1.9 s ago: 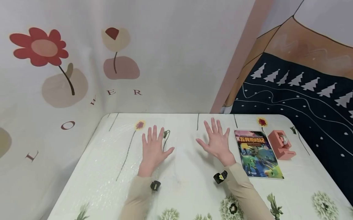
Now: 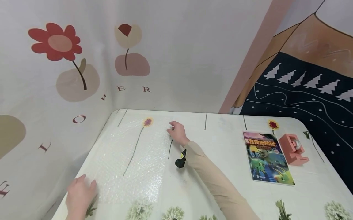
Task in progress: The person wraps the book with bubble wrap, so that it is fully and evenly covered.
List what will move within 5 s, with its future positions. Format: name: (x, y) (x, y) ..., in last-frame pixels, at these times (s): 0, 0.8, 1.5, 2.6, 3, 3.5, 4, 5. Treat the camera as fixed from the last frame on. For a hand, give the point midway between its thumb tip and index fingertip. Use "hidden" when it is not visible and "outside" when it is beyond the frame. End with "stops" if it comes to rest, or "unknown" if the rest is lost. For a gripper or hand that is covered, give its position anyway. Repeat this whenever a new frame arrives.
clear bubble wrap sheet: (133, 159) (132, 159) (133, 157) (155, 152) (167, 152) (182, 155) (192, 157) (193, 158)
left hand: (82, 182) (72, 188) (73, 180) (98, 161) (109, 159) (125, 154) (137, 150) (143, 150)
right hand: (163, 126) (164, 127) (167, 122) (199, 129) (212, 136) (229, 145) (241, 151) (240, 156)

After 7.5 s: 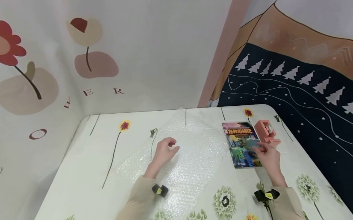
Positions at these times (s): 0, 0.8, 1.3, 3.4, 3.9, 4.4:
colorful paperback book: (244, 144) (244, 144) (244, 144) (263, 146) (247, 140) (229, 136)
left hand: (173, 146) (215, 159) (230, 159) (239, 158) (224, 152) (207, 149)
right hand: (251, 146) (262, 153) (261, 155) (282, 160) (263, 152) (245, 147)

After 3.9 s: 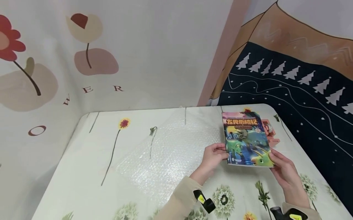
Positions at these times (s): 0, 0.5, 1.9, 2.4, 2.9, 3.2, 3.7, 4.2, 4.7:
colorful paperback book: (247, 139) (229, 135) (189, 145) (184, 149) (182, 150) stops
left hand: (223, 151) (206, 148) (167, 159) (161, 163) (159, 164) (158, 165) (160, 155) (170, 143) (171, 144)
right hand: (263, 152) (244, 147) (202, 156) (196, 161) (194, 162) (194, 165) (194, 165) (182, 185) (176, 203)

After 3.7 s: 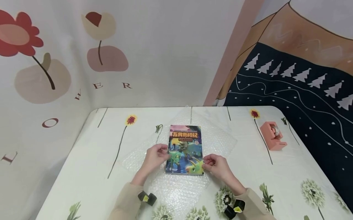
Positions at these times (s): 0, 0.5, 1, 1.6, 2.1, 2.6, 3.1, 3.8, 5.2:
left hand: (165, 152) (175, 141) (176, 142) (176, 144) (176, 144) (173, 143) (169, 147) (172, 154) (171, 145)
right hand: (198, 164) (186, 182) (179, 200) (180, 204) (179, 196) (182, 169) (184, 159) (181, 152) (182, 160)

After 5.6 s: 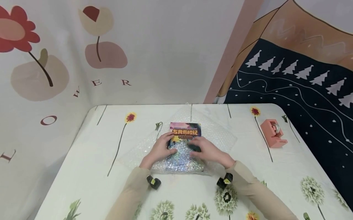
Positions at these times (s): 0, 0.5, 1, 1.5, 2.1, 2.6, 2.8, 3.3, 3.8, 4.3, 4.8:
right hand: (183, 148) (187, 117) (188, 110) (189, 107) (186, 112) (184, 128) (184, 132) (184, 136) (182, 143) (182, 144) (188, 142)

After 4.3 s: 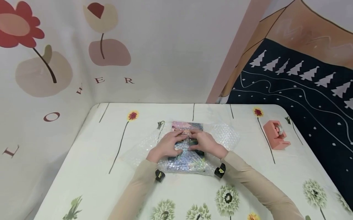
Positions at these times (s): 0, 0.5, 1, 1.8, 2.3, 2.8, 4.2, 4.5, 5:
right hand: (184, 143) (190, 141) (231, 132) (223, 131) (203, 126) (185, 129) (180, 143) (180, 143) (187, 142)

